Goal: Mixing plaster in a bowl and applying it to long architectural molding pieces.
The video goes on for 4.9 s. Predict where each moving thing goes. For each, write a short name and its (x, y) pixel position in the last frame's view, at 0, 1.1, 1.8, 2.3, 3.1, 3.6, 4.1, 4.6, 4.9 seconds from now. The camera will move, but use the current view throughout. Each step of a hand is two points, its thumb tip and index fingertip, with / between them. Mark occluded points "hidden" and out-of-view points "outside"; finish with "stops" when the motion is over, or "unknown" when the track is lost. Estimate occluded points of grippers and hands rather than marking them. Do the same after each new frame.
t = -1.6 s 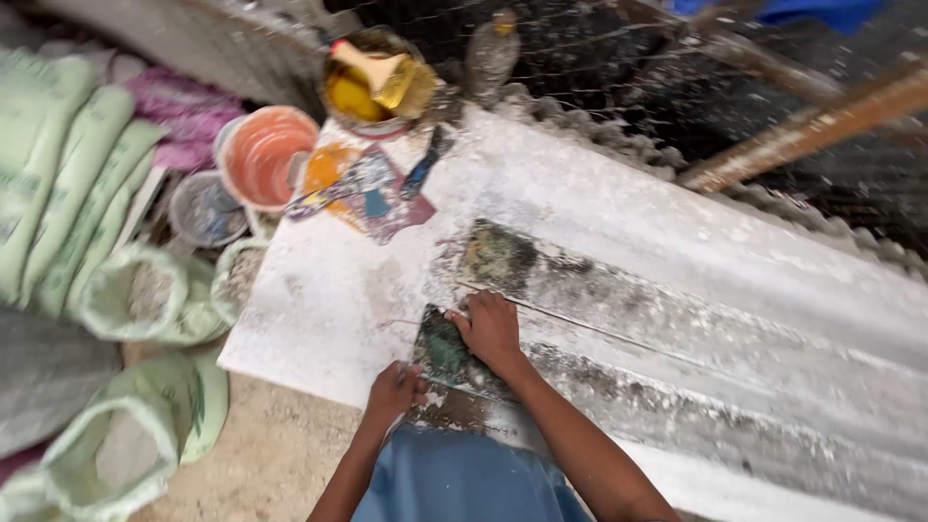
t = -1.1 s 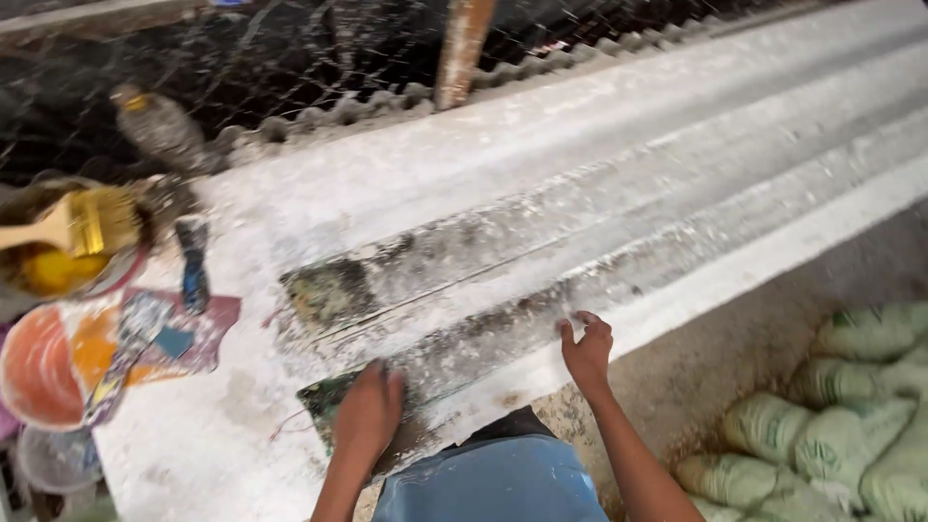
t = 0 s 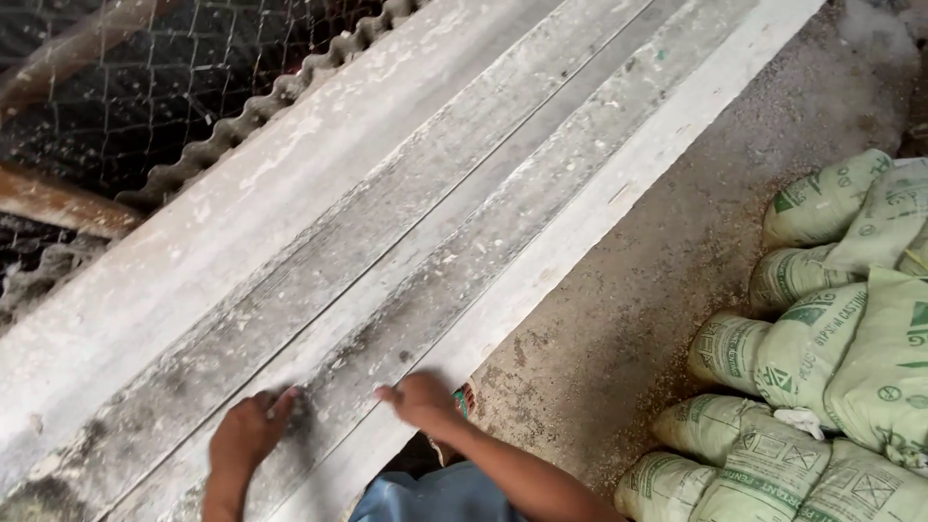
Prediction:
long plaster-stained mold with green ends: (486, 246) (587, 137) (648, 81) (682, 46) outside outside outside outside outside
left hand: (301, 382)/(294, 389) (498, 206)/(476, 218) (667, 44)/(646, 42) (687, 22)/(658, 40) outside outside outside outside outside
right hand: (378, 383)/(409, 404) (521, 249)/(547, 222) (696, 68)/(722, 41) (699, 72)/(718, 43) outside outside outside outside outside

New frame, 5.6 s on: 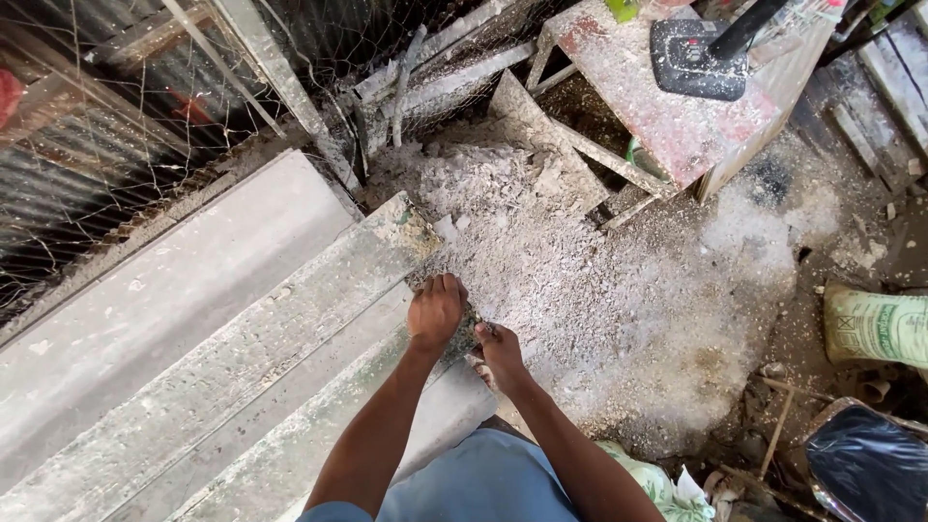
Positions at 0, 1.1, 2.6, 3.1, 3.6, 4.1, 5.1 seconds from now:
long plaster-stained mold with green ends: (319, 428) (312, 439) (283, 432) (291, 444) (300, 468) (298, 308) (298, 308)
long plaster-stained mold with yellowish ends: (225, 362) (225, 362) (225, 362) (225, 362) (225, 362) (225, 362) (203, 374)
left hand: (455, 285)/(450, 292) (456, 292)/(440, 309) (458, 278)/(449, 282) (462, 286)/(449, 292) (476, 306)/(456, 304) (455, 275)/(443, 270) (412, 195)/(392, 218)
right hand: (479, 323)/(480, 329) (481, 329)/(481, 341) (474, 331)/(479, 328) (483, 329)/(486, 334) (487, 336)/(485, 336) (495, 294)/(498, 296) (434, 238)/(437, 247)

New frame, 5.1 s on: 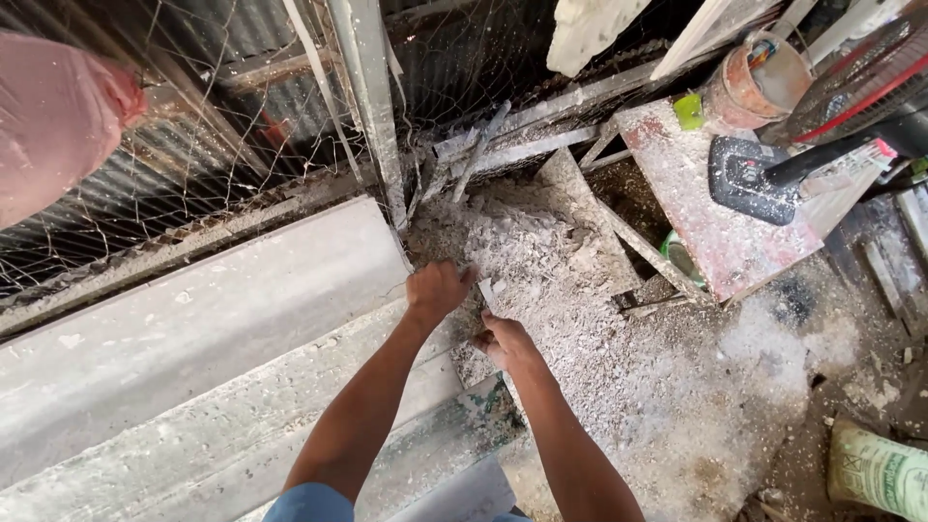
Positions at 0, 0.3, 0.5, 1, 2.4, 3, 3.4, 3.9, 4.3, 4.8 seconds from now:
long plaster-stained mold with yellowish ends: (232, 413) (233, 408) (240, 400) (234, 406) (293, 376) (281, 391) (265, 406) (272, 405) (245, 412) (125, 480)
left hand: (480, 272)/(452, 288) (470, 265)/(458, 275) (467, 265)/(457, 274) (469, 268)/(457, 277) (468, 253)/(456, 273) (469, 258)/(457, 277) (475, 264)/(460, 283) (472, 262)/(458, 280) (470, 262)/(458, 266) (124, 461)/(113, 445)
right hand: (485, 312)/(482, 319) (483, 306)/(481, 312) (480, 304)/(476, 313) (481, 310)/(484, 316) (474, 313)/(477, 306) (477, 320)/(473, 319) (478, 324)/(476, 321) (478, 328)/(478, 323) (479, 326)/(477, 316) (459, 292)/(472, 289)

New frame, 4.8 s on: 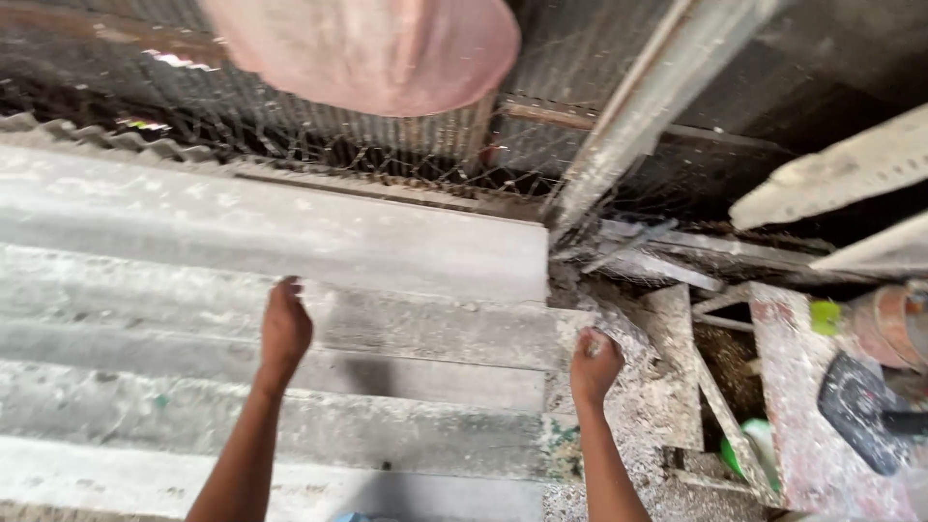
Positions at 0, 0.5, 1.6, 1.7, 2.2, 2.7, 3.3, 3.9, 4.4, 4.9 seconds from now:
long plaster-stained mold with yellowish ends: (290, 312) (154, 299) (118, 297) (106, 298) (91, 288) (117, 288) (110, 295) (139, 300) (276, 308) (340, 324)
left hand: (298, 298)/(299, 283) (182, 300)/(176, 279) (180, 279)/(166, 268) (175, 278)/(162, 268) (157, 265)/(160, 255) (155, 258)/(167, 242) (186, 280)/(177, 273) (185, 280)/(179, 270) (392, 298)/(398, 287) (488, 314)/(478, 302)
right hand: (579, 333)/(588, 337) (323, 282)/(336, 282) (289, 284)/(315, 289) (287, 281)/(316, 289) (298, 278)/(323, 282) (325, 280)/(343, 287) (287, 282)/(313, 290) (333, 288)/(346, 286) (542, 360)/(561, 372) (542, 384)/(562, 386)

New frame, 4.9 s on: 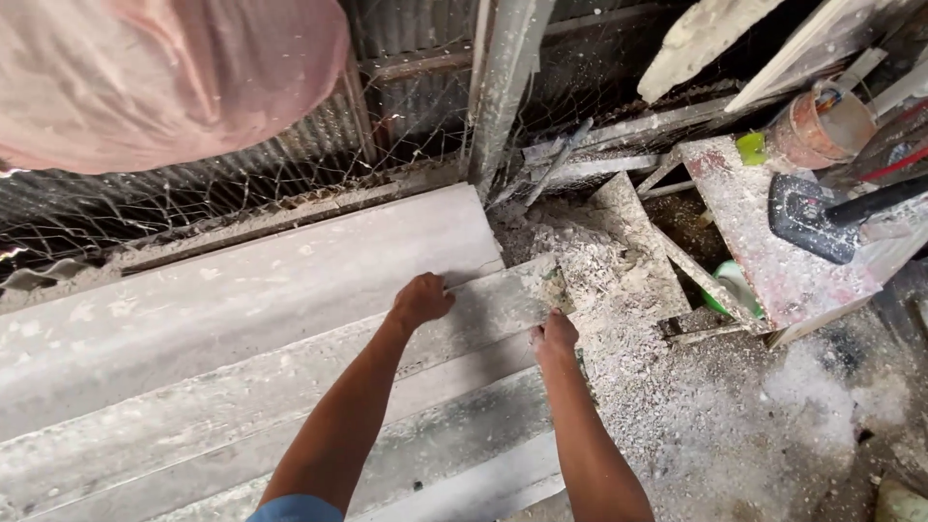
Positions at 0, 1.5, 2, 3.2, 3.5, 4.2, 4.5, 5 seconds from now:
long plaster-stained mold with yellowish ends: (312, 370) (287, 383) (249, 396) (91, 453) (18, 478) (20, 481) stops
left hand: (452, 292)/(438, 284) (465, 295)/(454, 291) (408, 301)/(399, 287) (61, 424)/(43, 413) (5, 449)/outside (18, 443)/(8, 435) (4, 446)/(2, 441) outside
right hand: (531, 328)/(550, 321) (554, 290)/(581, 287) (453, 286)/(464, 288) (301, 343)/(327, 329) (292, 343)/(331, 328) (214, 371)/(252, 366) (228, 366)/(261, 361) (243, 362)/(271, 361)

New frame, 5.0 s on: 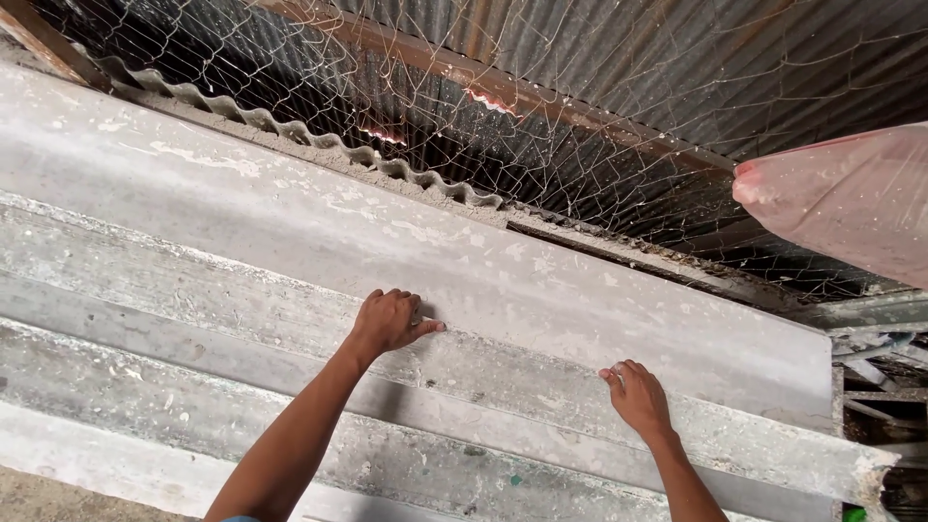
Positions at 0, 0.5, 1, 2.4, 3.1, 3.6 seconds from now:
long plaster-stained mold with yellowish ends: (413, 355) (415, 355) (415, 358) (413, 365) (416, 372) (425, 379)
left hand: (443, 325)/(413, 315) (444, 324)/(411, 315) (445, 321)/(407, 316) (443, 335)/(402, 329) (435, 356)/(396, 342) (432, 365)/(395, 351)
right hand: (605, 371)/(611, 380) (606, 369)/(610, 380) (606, 366)/(611, 380) (590, 391)/(618, 382) (589, 411)/(621, 408) (590, 415)/(619, 410)

